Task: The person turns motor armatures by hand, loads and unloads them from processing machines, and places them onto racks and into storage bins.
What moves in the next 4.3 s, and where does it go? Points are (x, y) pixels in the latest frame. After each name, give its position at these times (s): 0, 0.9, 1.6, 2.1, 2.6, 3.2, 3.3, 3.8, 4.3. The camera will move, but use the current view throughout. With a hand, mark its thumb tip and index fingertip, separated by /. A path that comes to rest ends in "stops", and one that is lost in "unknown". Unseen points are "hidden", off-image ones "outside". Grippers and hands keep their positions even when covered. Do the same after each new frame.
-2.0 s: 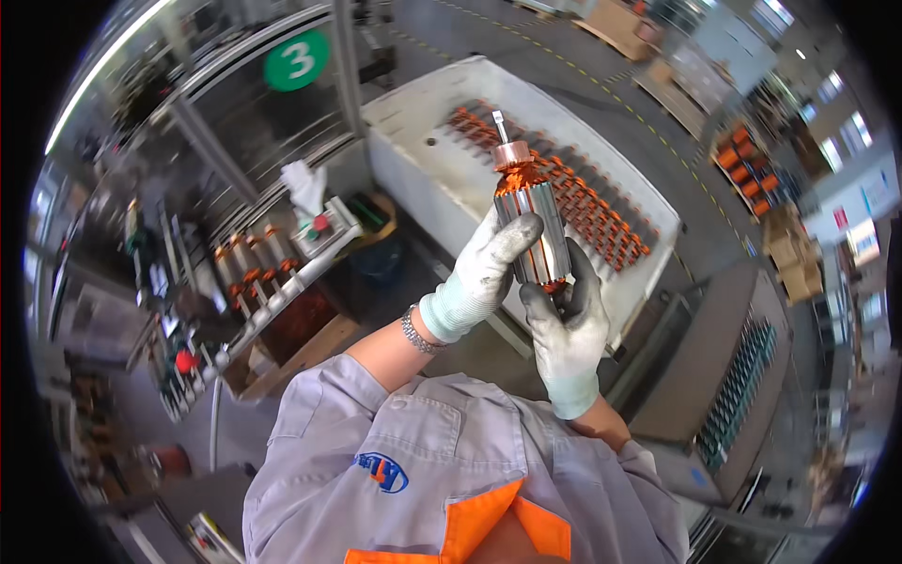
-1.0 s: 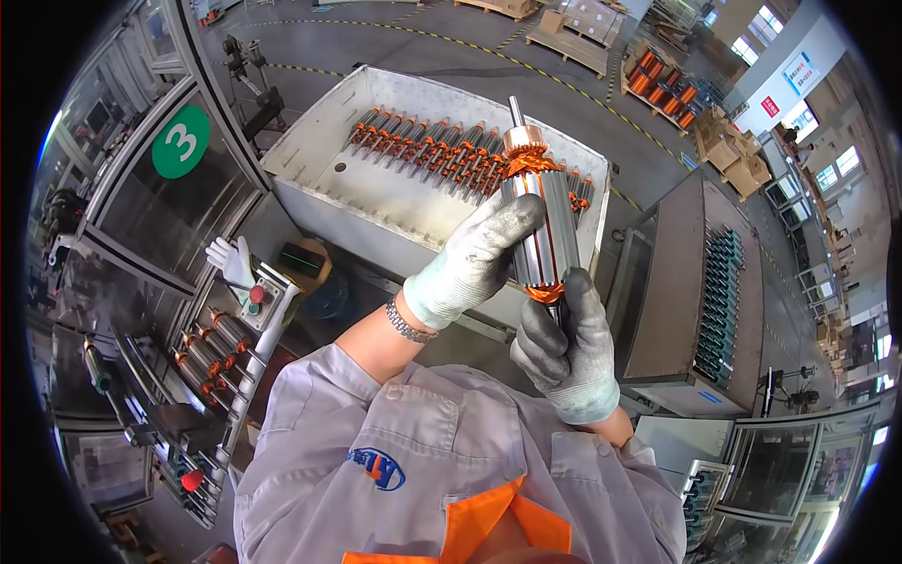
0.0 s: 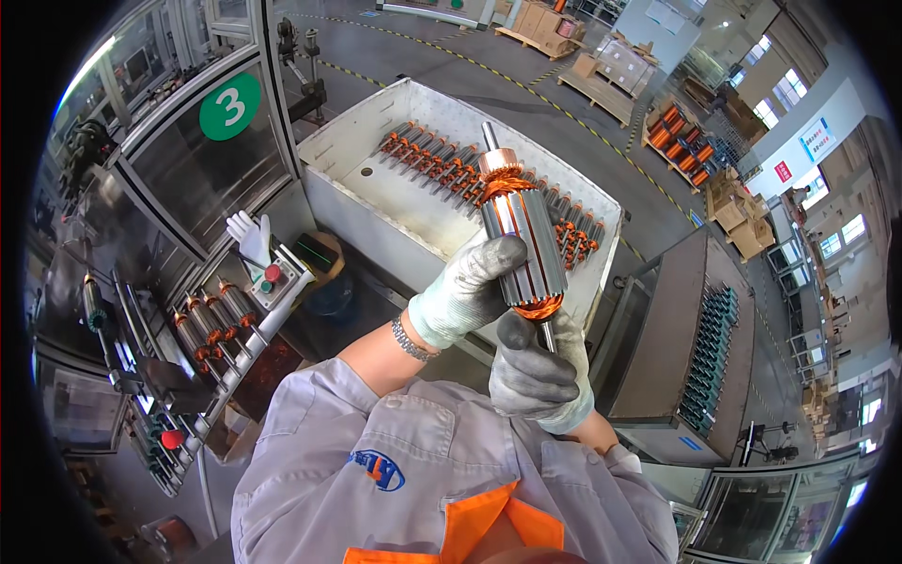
copper-wound armature: (521, 243) (334, 207) (416, 142) (456, 189) (469, 176) hidden hidden hidden hidden
copper-wound armature: (190, 337) (190, 337) hidden hidden (194, 352) (186, 303) (198, 257) (341, 138) (384, 129)
left hand: (509, 245)/(544, 214) (307, 190)/(343, 166) (342, 112)/(357, 108) (193, 262)/(193, 262) (197, 341)/(191, 364) (181, 299)/(183, 300) (187, 258)/(195, 250) (317, 125)/(344, 115) (354, 106)/(395, 107)
right hand: (562, 296)/(510, 339) (375, 212)/(319, 257) (406, 168)/(411, 171) (471, 186)/(461, 188) (470, 185)/(464, 190) (334, 203)/(334, 194) (276, 244)/(274, 212) (341, 152)/(361, 136) (403, 137)/(380, 158)

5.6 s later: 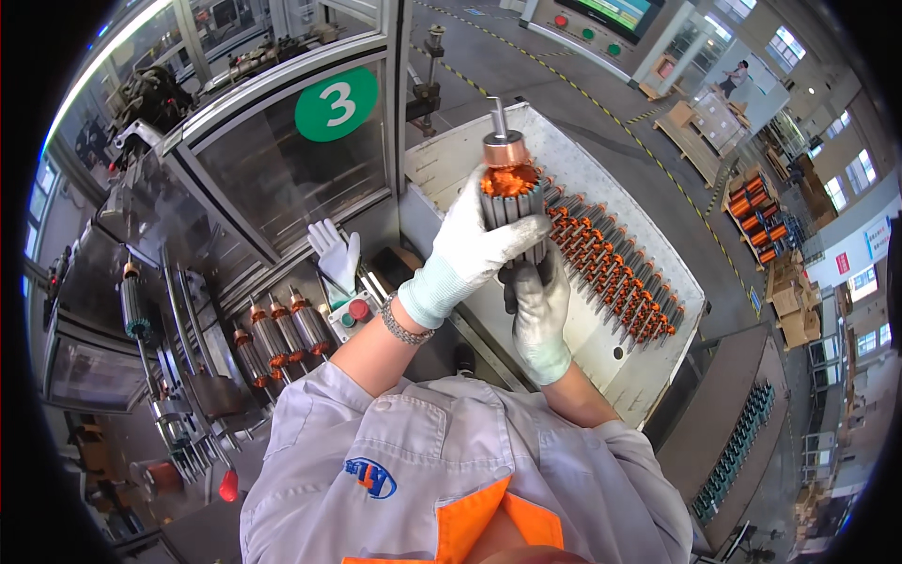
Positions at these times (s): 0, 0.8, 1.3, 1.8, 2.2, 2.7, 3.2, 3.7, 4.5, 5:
copper-wound armature: (513, 214) (495, 177) (509, 217) (548, 207) (548, 209) hidden hidden hidden hidden hidden
copper-wound armature: (268, 336) (268, 336) (268, 336) (268, 336) (267, 339) (416, 214) (506, 214) (503, 209) (512, 233) (525, 242)
left hand: (538, 226)/(523, 174) (494, 155)/(506, 161) (333, 238)/(327, 224) (281, 336)/(249, 348) (279, 329)/(264, 343) (406, 198)/(420, 189) (483, 189)/(515, 183) (483, 186)/(516, 179) (502, 220)/(541, 205) (528, 249)/(543, 209)
right hand: (530, 267)/(516, 243) (496, 208)/(486, 221) (507, 211)/(509, 215) (549, 211)/(542, 212) (538, 215)/(530, 216) (427, 260)/(435, 222) (532, 252)/(513, 257) (550, 235)/(505, 247) (582, 198)/(564, 169) (563, 200)/(535, 173)

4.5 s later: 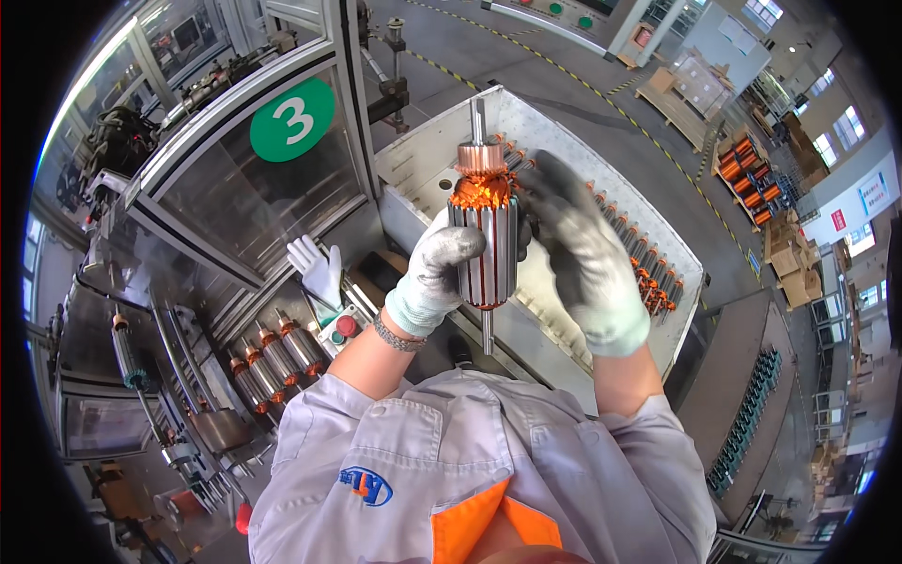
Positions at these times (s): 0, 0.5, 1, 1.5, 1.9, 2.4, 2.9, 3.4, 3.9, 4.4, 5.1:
copper-wound armature: (483, 247) (498, 256) (494, 252) (451, 213) (475, 193) (505, 187) (519, 189) (509, 188) (485, 168) (507, 169) (507, 169)
left hand: (469, 238)/(514, 209) (501, 265)/(518, 212) (488, 255)/(518, 214) (394, 175)/(492, 165) (462, 167)/(486, 149) (494, 162)/(520, 143) (469, 155)/(531, 141) (486, 184)/(532, 149) (521, 166)/(491, 131) (502, 142)/(519, 134) (383, 179)/(388, 169)
right hand: (557, 203)/(537, 166) (535, 209)/(501, 178) (531, 207)/(498, 176) (550, 241)/(523, 184) (479, 263)/(497, 205) (563, 225)/(500, 251) (578, 210)/(477, 249) (533, 235)/(500, 290) (519, 217)/(502, 187) (536, 177)/(480, 215) (493, 186)/(499, 193)

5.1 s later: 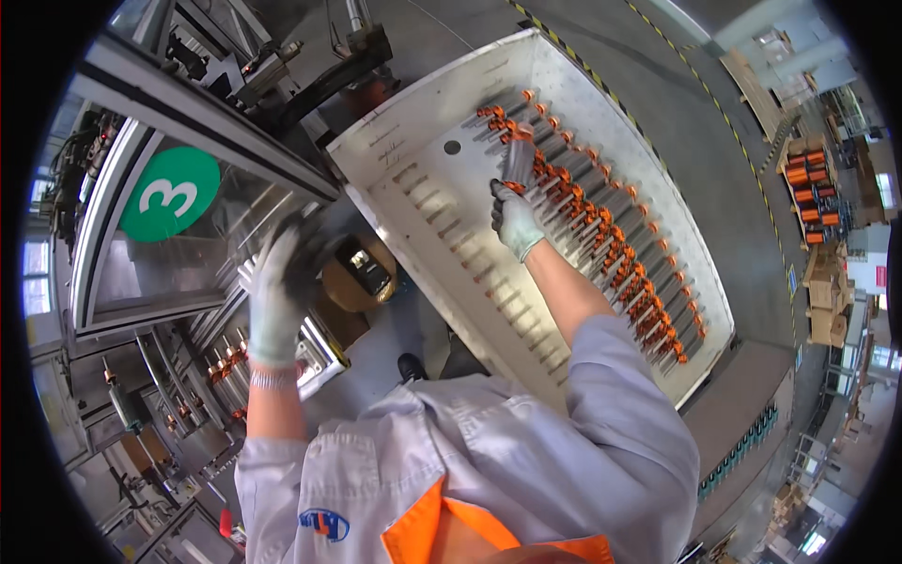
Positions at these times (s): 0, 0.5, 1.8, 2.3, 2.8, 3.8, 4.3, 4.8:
copper-wound armature: (517, 159) (539, 161) hidden hidden hidden hidden hidden hidden
copper-wound armature: (230, 378) hidden (303, 327) (432, 363) (464, 375) (480, 360) (483, 335) (481, 252)
left hand: (293, 247)/(306, 219) (258, 393)/(235, 392) (203, 506)/(196, 421) outside/(354, 501) outside/(390, 547) outside/(409, 525) outside/(447, 478) (478, 441)/(460, 314)
right hand: (494, 182)/(500, 193) (529, 182)/(533, 176) (253, 527)/(250, 448) outside/(372, 522) (463, 555)/(350, 557) (475, 535)/outside (444, 523)/outside (484, 445)/(466, 369)

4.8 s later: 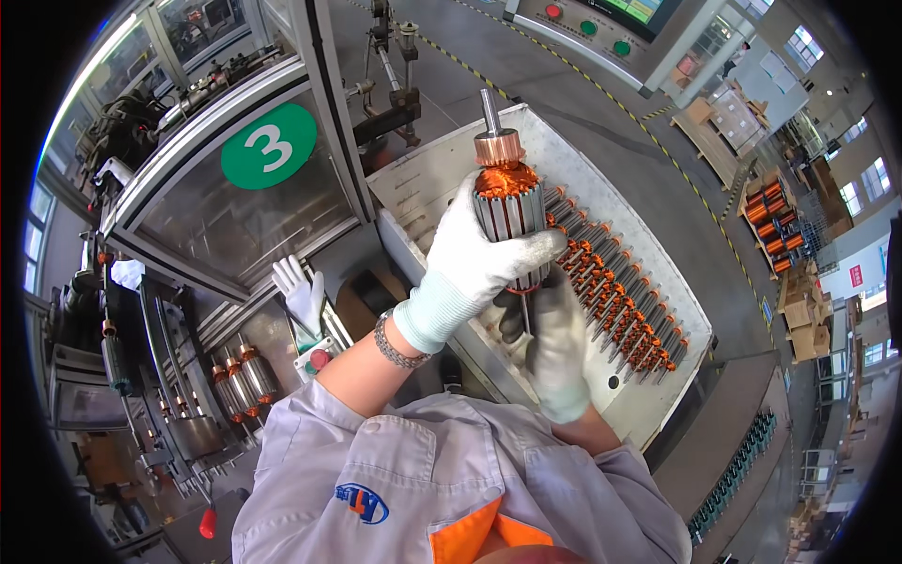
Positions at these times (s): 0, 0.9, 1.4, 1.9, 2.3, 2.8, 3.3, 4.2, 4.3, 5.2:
copper-wound armature: (512, 226) (516, 180) (528, 191) (524, 192) hidden hidden hidden hidden hidden hidden
copper-wound armature: hidden hidden hidden hidden hidden (110, 220) (199, 341) (276, 365) stops
unwound armature with green insulation: (116, 361) (116, 361) (116, 361) (116, 361) (116, 361) (116, 361) (116, 361) (76, 277) (76, 274) (95, 249)
sliding loader with red handle: (161, 458) hidden hidden (151, 448) (159, 468) (154, 453) (147, 427) (112, 323) (111, 324) (133, 384)
left hand: (557, 240)/(532, 190) (507, 160)/(517, 164) (309, 269)/(310, 256) (191, 489)/(174, 478) (220, 500)/(214, 490) (198, 496)/(211, 501) (183, 462)/(193, 462) (122, 326)/(126, 332) (120, 328)/(123, 332) (170, 418)/(179, 413)
right hand: (551, 287)/(522, 264) (497, 216)/(499, 226) (512, 190)/(508, 195) (515, 201)/(504, 205) (333, 241)/(327, 250) (111, 238)/(111, 244) (234, 363)/(225, 343) (300, 388)/(314, 360) stops

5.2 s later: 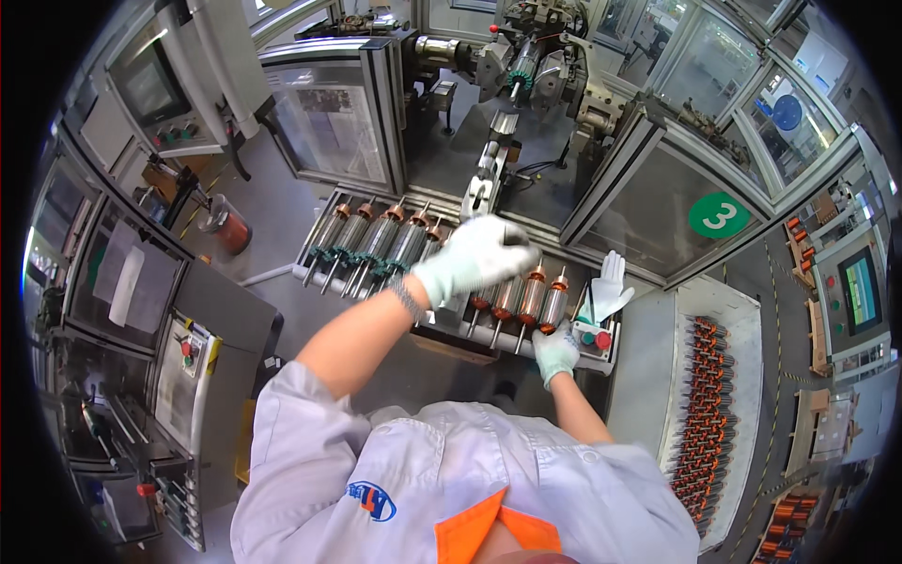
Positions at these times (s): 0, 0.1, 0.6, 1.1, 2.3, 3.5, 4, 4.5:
unwound armature with green insulation: (378, 235) (378, 235) (378, 235) (376, 240) (374, 277) (495, 144) (482, 136) (485, 155)
sliding loader with red handle: (485, 180) (476, 204) (461, 243) (459, 256) stops
left hand: (539, 256)/(521, 257) (528, 300)/(511, 305) (516, 354)/(501, 348) (384, 244)/(347, 238) (398, 295)/(383, 237) (514, 150)/(489, 124) (511, 144)/(481, 116) (420, 204)/(399, 196)
right hand: (539, 331)/(562, 325) (539, 331)/(560, 325) (541, 329)/(562, 322) (542, 329)/(564, 322) (539, 328)/(561, 321) (536, 331)/(564, 322) (531, 328)/(558, 320) (549, 315)/(564, 312)

